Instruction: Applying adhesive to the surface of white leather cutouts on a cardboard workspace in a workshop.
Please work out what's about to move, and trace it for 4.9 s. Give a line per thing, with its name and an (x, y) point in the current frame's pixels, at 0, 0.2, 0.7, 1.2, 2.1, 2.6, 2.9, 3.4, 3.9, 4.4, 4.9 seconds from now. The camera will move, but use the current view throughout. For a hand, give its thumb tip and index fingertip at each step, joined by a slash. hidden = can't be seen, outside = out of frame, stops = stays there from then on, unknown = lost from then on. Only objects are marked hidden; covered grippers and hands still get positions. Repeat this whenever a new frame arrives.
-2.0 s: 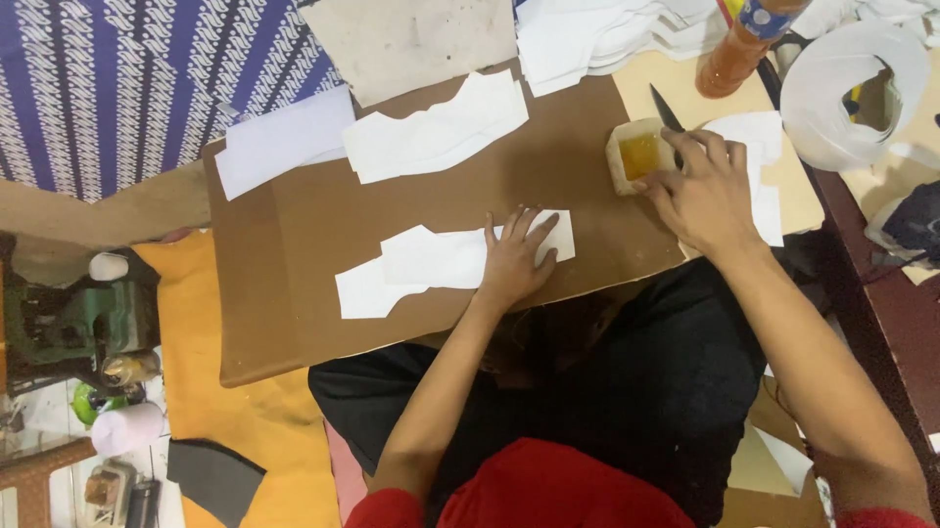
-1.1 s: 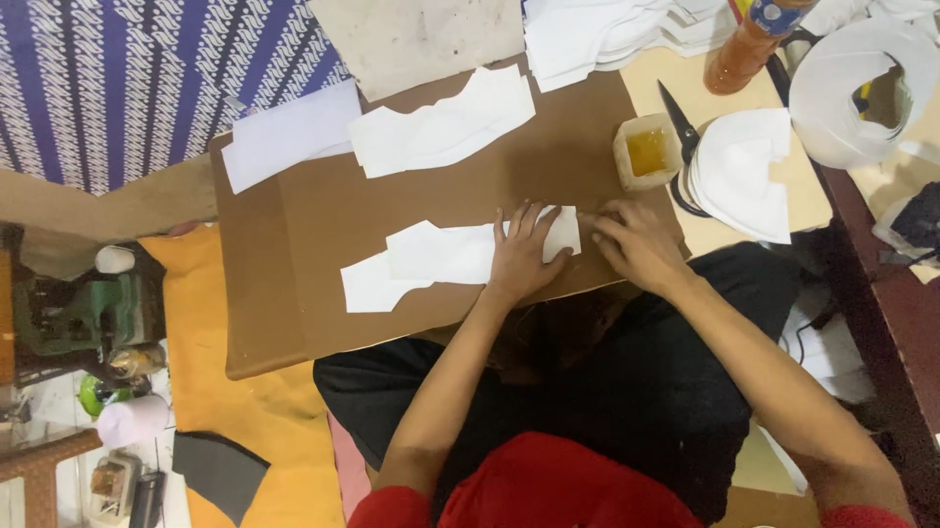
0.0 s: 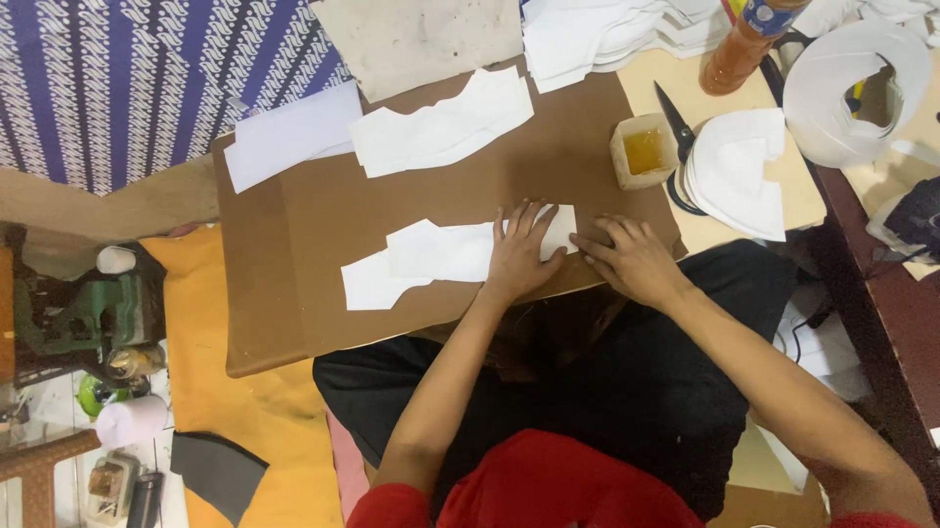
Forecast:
long white leather cutout: (473, 249) (473, 249) (473, 249) (471, 248) (452, 238) (428, 130) (432, 122) stops
long white leather cutout: (382, 282) (382, 282) (382, 282) (382, 282) (382, 282) (382, 282) (382, 282) (382, 282) (415, 252) (413, 258) (446, 248)
left hand: (563, 250)/(557, 206) (557, 247)/(558, 207) (467, 255)/(457, 237) (421, 270)/(418, 272) (450, 259)/(440, 269) (392, 166)/(389, 171) (393, 154)/(395, 172) (498, 279)/(477, 215) (507, 279)/(485, 221) (495, 271)/(475, 211) (502, 219)/(515, 220)
right hand: (589, 259)/(579, 246) (588, 266)/(581, 253) (591, 247)/(608, 227) (518, 256)/(513, 225) (529, 215)/(589, 231) (475, 122)/(535, 86) (486, 115)/(543, 62) (589, 176)/(620, 149) (622, 160)/(636, 164) (638, 180)/(653, 181) (643, 185)/(658, 165)

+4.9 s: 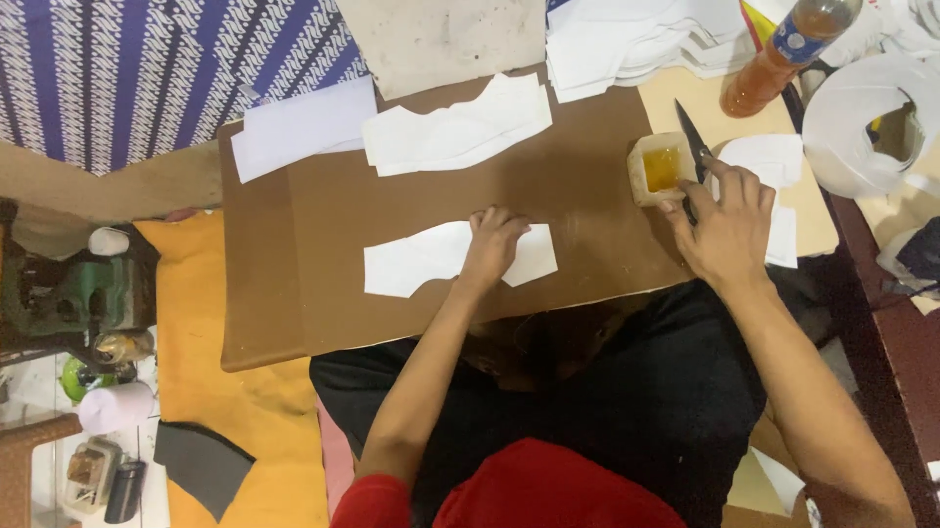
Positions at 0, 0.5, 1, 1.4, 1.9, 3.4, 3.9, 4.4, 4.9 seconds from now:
long white leather cutout: (460, 252) (459, 249) (459, 249) (459, 249) (459, 249) (463, 212) (452, 239) (468, 248) (468, 253)
left hand: (516, 225)/(529, 227) (544, 268)/(531, 231) (546, 270)/(532, 226) (546, 269)/(532, 226) (545, 269)/(533, 226) (435, 188)/(435, 187) (409, 238)/(412, 221) (428, 255)/(416, 265) (509, 253)/(507, 237)
right hand: (666, 202)/(682, 182) (674, 203)/(703, 196) (562, 242)/(551, 229) (560, 241)/(550, 231) (566, 261)/(553, 249) (545, 257)/(573, 216) (499, 273)/(541, 177) (536, 249)/(577, 190) (630, 193)/(655, 174)

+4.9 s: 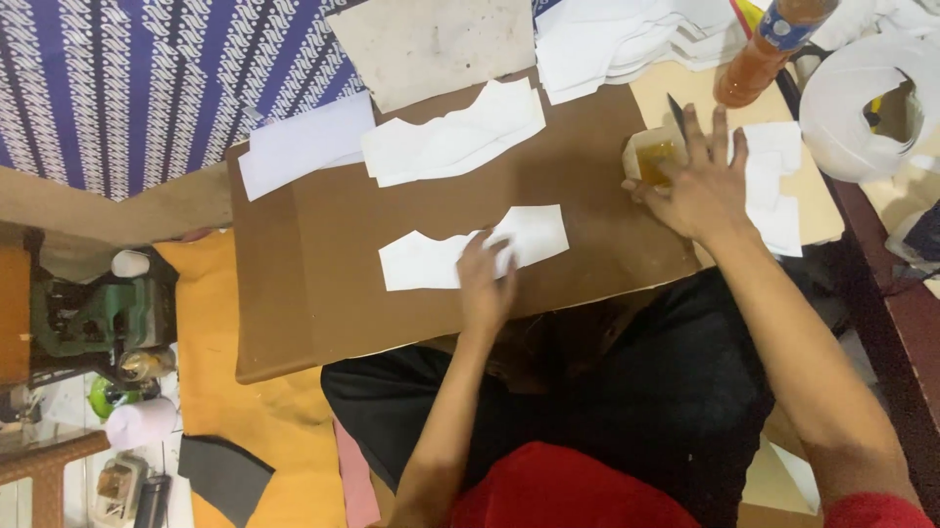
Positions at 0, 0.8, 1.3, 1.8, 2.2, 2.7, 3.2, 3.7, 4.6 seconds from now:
long white leather cutout: (470, 257) (464, 257) (464, 257) (464, 257) (464, 257) (464, 257) (464, 257) (460, 257) (449, 166)
left hand: (510, 255)/(507, 240) (547, 255)/(531, 236) (551, 254)/(534, 214) (549, 255)/(534, 215) (544, 256)/(535, 215) (537, 253)/(536, 214) (474, 265)/(476, 240) (403, 265)/(406, 274) (399, 193)/(399, 198)
right hand: (629, 189)/(655, 169) (665, 197)/(680, 191) (573, 239)/(570, 229) (560, 230)/(551, 217) (567, 241)/(553, 230) (577, 266)/(564, 253) (570, 261)/(572, 241) (494, 285)/(489, 252) (516, 161)/(586, 130)

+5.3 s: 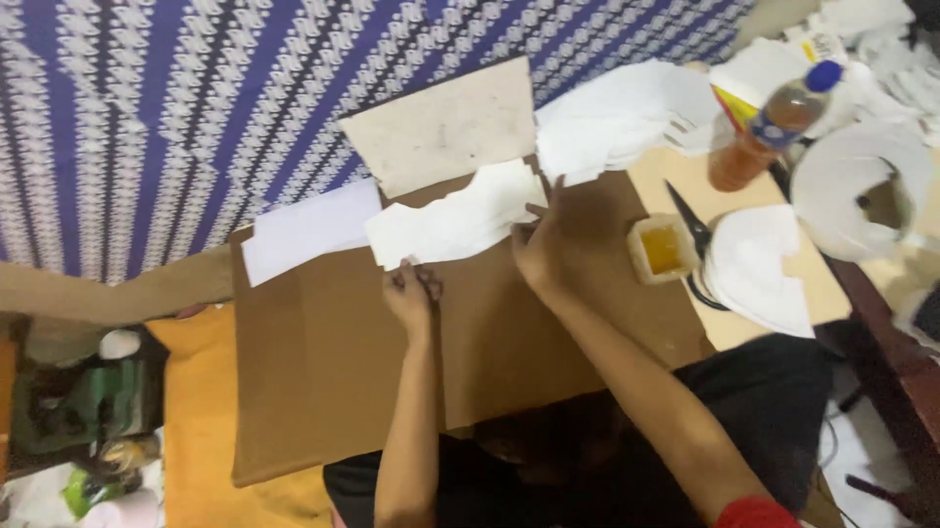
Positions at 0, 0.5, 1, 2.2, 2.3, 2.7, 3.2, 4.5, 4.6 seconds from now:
stack of half-round white cutouts: (754, 267) (755, 262) (758, 258) (788, 308) (761, 318) (540, 300) (619, 280) (624, 257) (624, 257)
half-round notched white cutout: hidden hidden hidden hidden hidden hidden hidden (592, 338) (571, 368)
small square glue container: (662, 248) (662, 248) (662, 248) (662, 248) (662, 248) (662, 248) (735, 265) stops
left hand: (407, 258)/(415, 267) (501, 339)/(503, 345) (550, 350)/(547, 350) (770, 336)/(794, 302) (735, 345)/(748, 307) (544, 291)/(512, 273) (632, 270)/(604, 253) (599, 315)/(583, 292) (580, 339)/(571, 319)
right hand: (511, 227)/(559, 181) (707, 316)/(770, 278) (711, 300)/(769, 262) (823, 314)/outside (812, 329)/(926, 281) (638, 306)/(745, 243) (717, 298)/(831, 258) (737, 286)/(749, 283) (742, 286)/(755, 292)

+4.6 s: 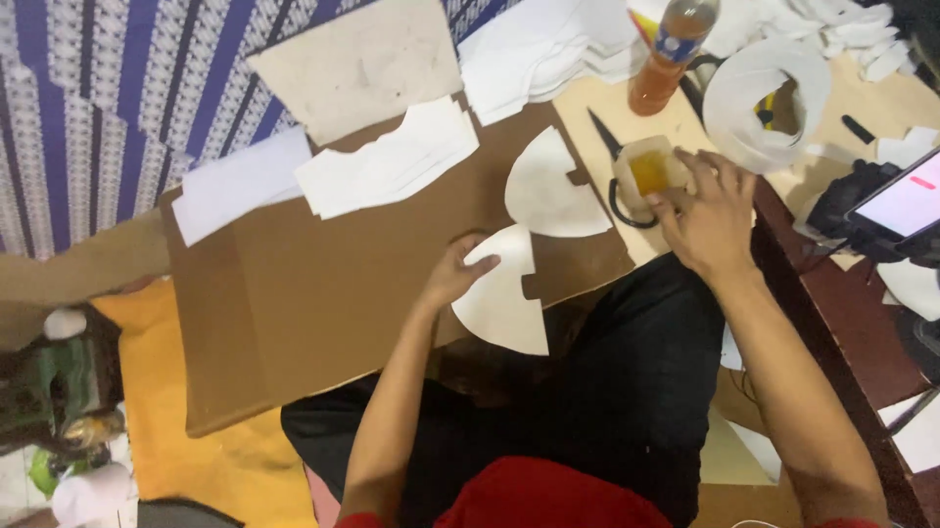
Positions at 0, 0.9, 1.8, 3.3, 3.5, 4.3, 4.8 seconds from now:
half-round notched white cutout: (499, 290) (480, 279) (475, 280) (475, 280) (475, 280) (469, 273) (471, 274)
left hand: (505, 261)/(498, 245) (465, 255)/(467, 232) (466, 256)/(473, 233) (467, 257)/(474, 234) (467, 258)/(473, 236) (472, 275)/(431, 221) (467, 286)/(426, 262)
right hand: (649, 195)/(664, 203) (654, 198)/(669, 204) (506, 230)/(490, 222) (494, 258)/(490, 241) (494, 243)/(486, 225) (507, 275)/(504, 259) (622, 176)/(640, 170)

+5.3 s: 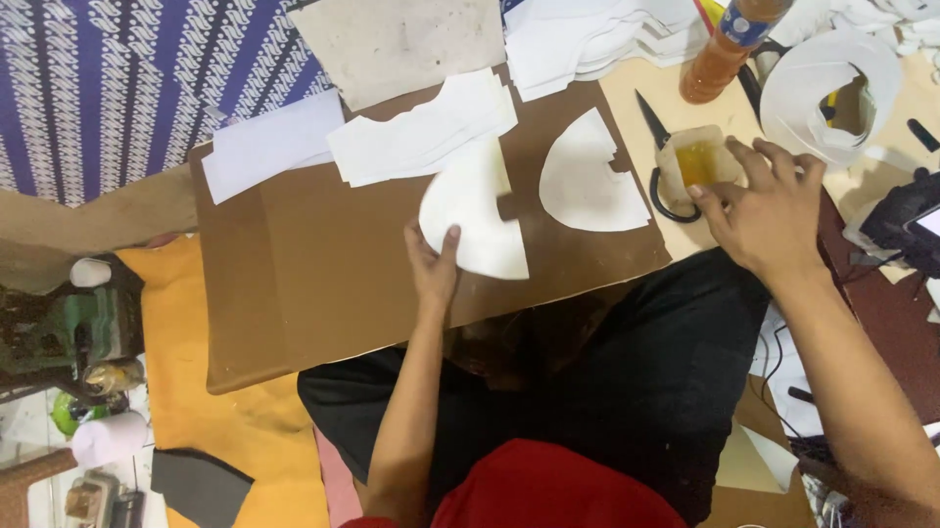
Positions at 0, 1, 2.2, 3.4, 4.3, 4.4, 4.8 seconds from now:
left hand: (452, 228)/(428, 219) (489, 244)/(468, 216) (491, 241)/(469, 214) (490, 241)/(469, 213) (474, 217)/(423, 197) (453, 208)/(422, 203) (425, 222)/(413, 216)
right hand: (694, 188)/(708, 187) (536, 251)/(532, 242) (530, 278)/(522, 263) (522, 287)/(524, 270) (535, 289)/(526, 267) (538, 293)/(532, 274) (551, 281)/(549, 259)

